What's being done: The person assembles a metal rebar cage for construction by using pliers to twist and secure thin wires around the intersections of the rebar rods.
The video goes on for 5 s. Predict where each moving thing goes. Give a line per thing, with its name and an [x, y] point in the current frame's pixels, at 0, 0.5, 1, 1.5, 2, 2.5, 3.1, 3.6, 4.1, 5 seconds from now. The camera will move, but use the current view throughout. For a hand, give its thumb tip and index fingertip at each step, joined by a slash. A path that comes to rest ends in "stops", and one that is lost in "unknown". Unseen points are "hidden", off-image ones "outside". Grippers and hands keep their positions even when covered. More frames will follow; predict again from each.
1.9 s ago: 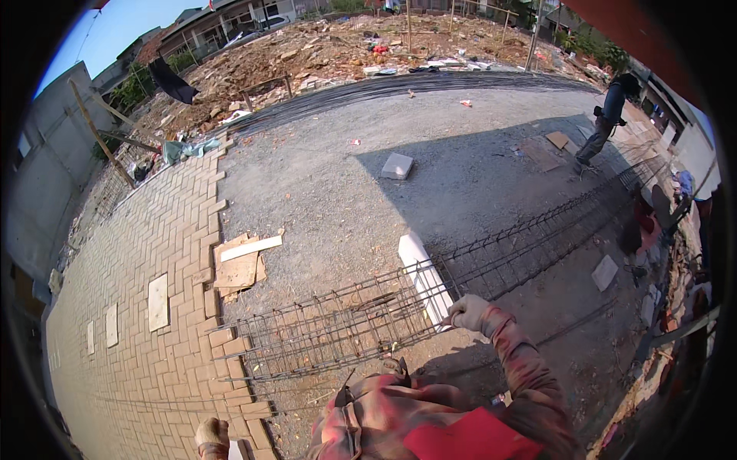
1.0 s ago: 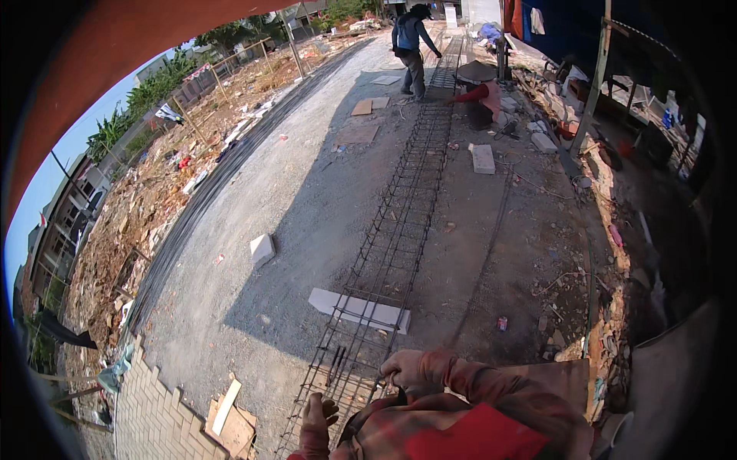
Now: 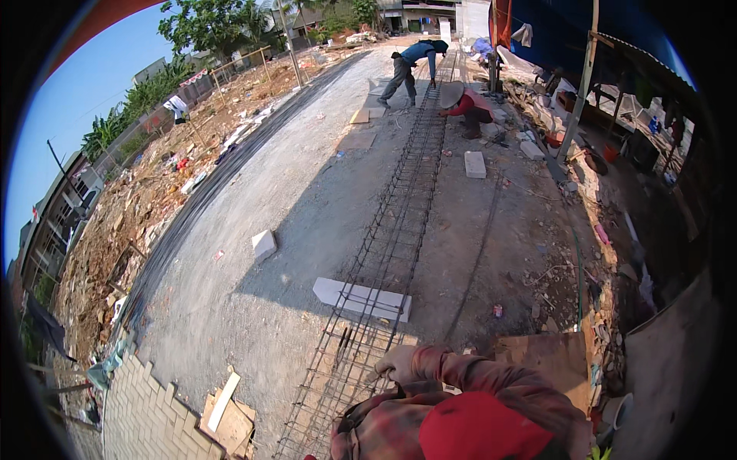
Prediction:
left hand: [350, 415]/[352, 414] [330, 449]/[331, 445] [337, 424]/[341, 419] [322, 427]/[324, 424] [323, 436]/[324, 432] [329, 433]/[331, 429] [323, 430]/[328, 427] [324, 446]/[326, 446] outside [325, 443]/[323, 435]
right hand: [392, 376]/[385, 373] [339, 430]/[336, 429] [353, 403]/[350, 401] [344, 409]/[338, 404] [339, 413]/[333, 411] [341, 406]/[340, 409] [330, 395]/[335, 393] [348, 367]/[345, 369] [340, 368]/[341, 369] [437, 382]/[441, 378]

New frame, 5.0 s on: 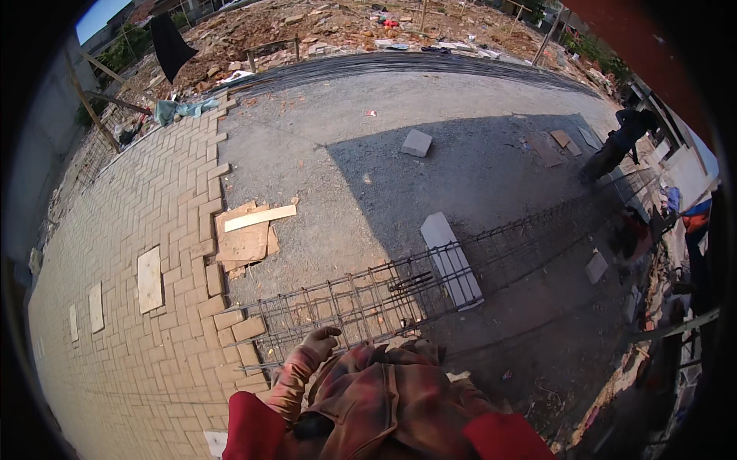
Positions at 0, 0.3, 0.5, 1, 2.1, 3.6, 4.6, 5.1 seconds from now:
thin tie wire: hidden hidden hidden [349, 342] [381, 304] stops
left hand: [333, 340]/[338, 332] [333, 344]/[333, 335] [342, 355]/[341, 347] [375, 343]/[374, 338] [383, 308]/[384, 311] [387, 304]/[388, 309] [379, 301]/[385, 301] [381, 300]/[383, 303]
right hand: [443, 375]/[446, 374] [456, 368]/[455, 368] [451, 348]/[450, 347] [429, 286]/[428, 286] [383, 296]/[383, 295] [394, 293]/[396, 294] [384, 304]/[383, 302] [385, 294]/[384, 291]

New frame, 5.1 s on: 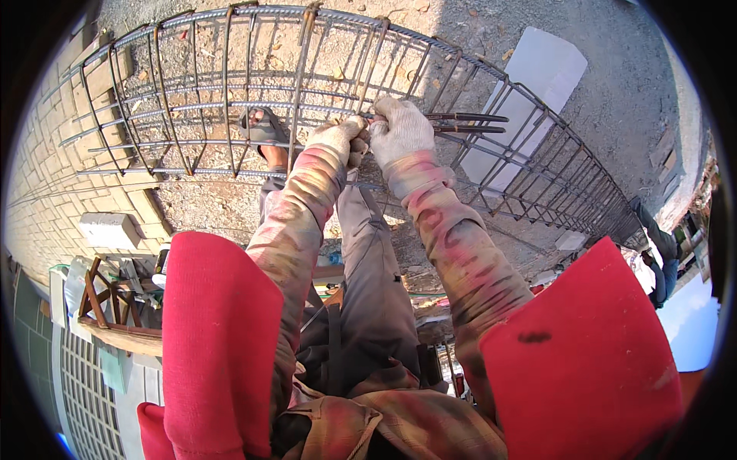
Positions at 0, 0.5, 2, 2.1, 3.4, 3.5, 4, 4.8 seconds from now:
long-handled steel pliers: [457, 122] [457, 122] [457, 122] [457, 122] [430, 119] [425, 119] [418, 147] [388, 138]
thin tie wire: [366, 124] [363, 120] [360, 119] [360, 117] [364, 136] [364, 136] [382, 134] [370, 125]
left hand: [362, 119]/[362, 127] [354, 114]/[362, 119] [364, 125]/[359, 108] [365, 124]/[359, 108] [359, 113]/[366, 129] [357, 115]/[366, 126] [383, 132]/[378, 131] [392, 136]/[393, 141]
right hand: [378, 120]/[380, 108] [366, 118]/[366, 105] [370, 124]/[371, 111] [371, 123]/[371, 109] [474, 128]/[464, 110] [465, 143]/[460, 122] [435, 178]/[437, 160] [431, 169]/[435, 145]

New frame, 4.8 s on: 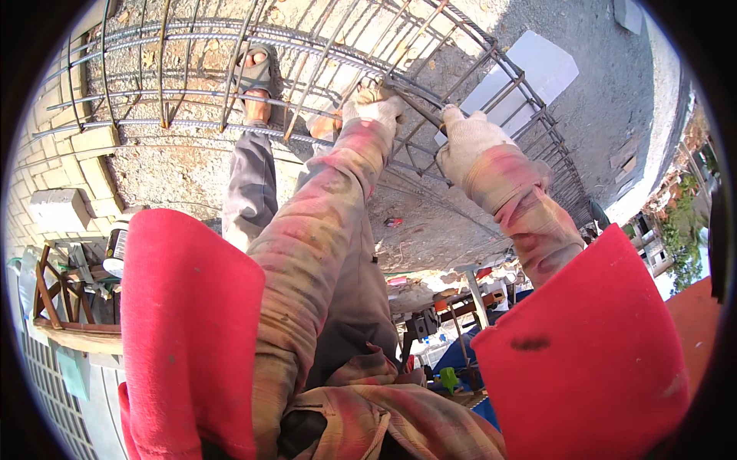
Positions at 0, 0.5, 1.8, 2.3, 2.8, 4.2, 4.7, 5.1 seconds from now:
long-handled steel pliers: [421, 106] [392, 157] [409, 171] [407, 169] [260, 240] [194, 317] [200, 304] [203, 310]
thin tie wire: [382, 92] [374, 206] [411, 260] hidden hidden hidden hidden hidden
left hand: [405, 107]/[403, 112] [410, 100]/[414, 119] [426, 114]/[422, 136] [429, 115]/[417, 131] [302, 222]/[285, 195] [194, 312]/[203, 311] [201, 301]/[204, 299] [201, 307]/[207, 301]
right hand: [455, 143]/[457, 122] [404, 142]/[378, 157] [403, 185]/[399, 187] [387, 187]/[379, 197] [288, 298]/[286, 292] [457, 333]/[464, 308] [526, 309]/[526, 283] [514, 295]/[514, 263]

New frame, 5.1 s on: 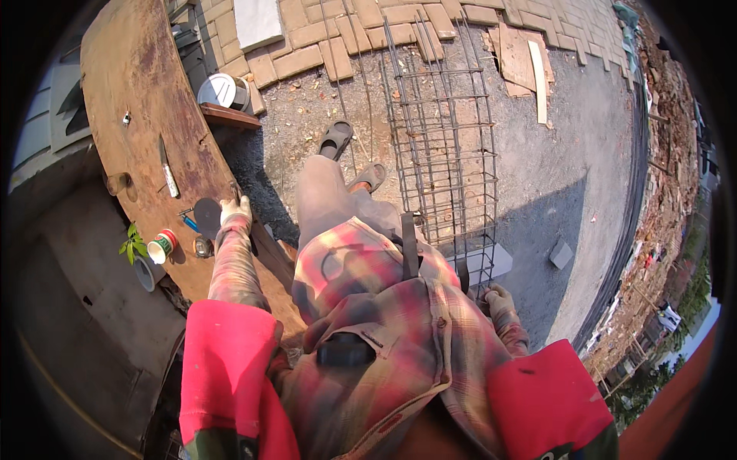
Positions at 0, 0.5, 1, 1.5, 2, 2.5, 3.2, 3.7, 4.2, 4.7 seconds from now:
long-handled steel pliers: [237, 198] [233, 200] [240, 197] [242, 193] [237, 193] [234, 195] [396, 181] [431, 161] [434, 130] [582, 158]
left hand: [244, 195]/[237, 200] [240, 197]/[234, 203] [248, 196]/[238, 202] [250, 194]/[240, 199] [245, 193]/[236, 198] [242, 192]/[234, 198] [386, 150]/[387, 156] [423, 147]/[420, 136] [370, 128]/[362, 130] unknown
right hand: [483, 295]/[482, 287] [478, 301]/[477, 295] [487, 287]/[484, 287] [483, 277]/[482, 274] [479, 275]/[479, 273] [484, 280]/[481, 279] [378, 211]/[381, 201] [400, 174]/[392, 172] [427, 132]/[423, 131] [541, 155]/[544, 158]

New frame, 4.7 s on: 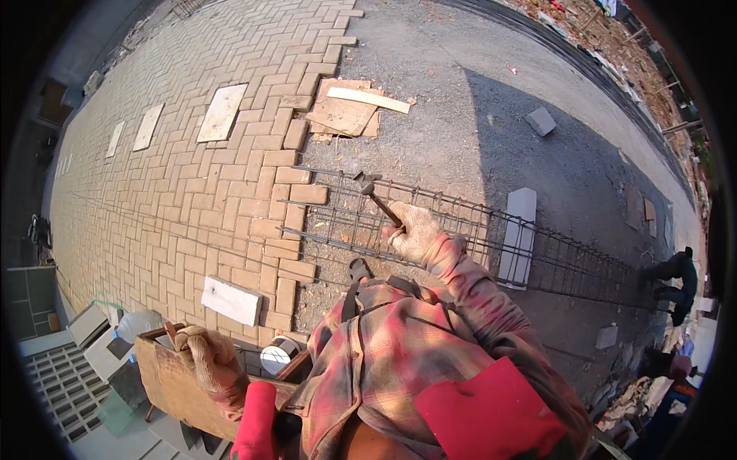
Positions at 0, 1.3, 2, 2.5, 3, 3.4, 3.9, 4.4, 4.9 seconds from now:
long-handled steel pliers: [387, 209] [473, 270] [472, 242] [461, 248] stops
thin tie wire: hidden hidden [416, 247] [423, 237] [434, 236] stops
left hand: [187, 337]/[192, 334] [409, 271]/[407, 267] [418, 250]/[417, 248] [422, 240]/[422, 241] [432, 240]/[432, 242] [435, 236]/[431, 245] [433, 237]/[428, 246] [432, 239]/[430, 249] [428, 233]/[426, 239]
right hand: [387, 226]/[393, 219] [462, 281]/[466, 282] [467, 246]/[471, 241] [430, 226]/[429, 226] [439, 232]/[439, 231] [436, 248]/[435, 243] [435, 237]/[435, 235] [436, 230]/[438, 233] [432, 239]/[434, 239]

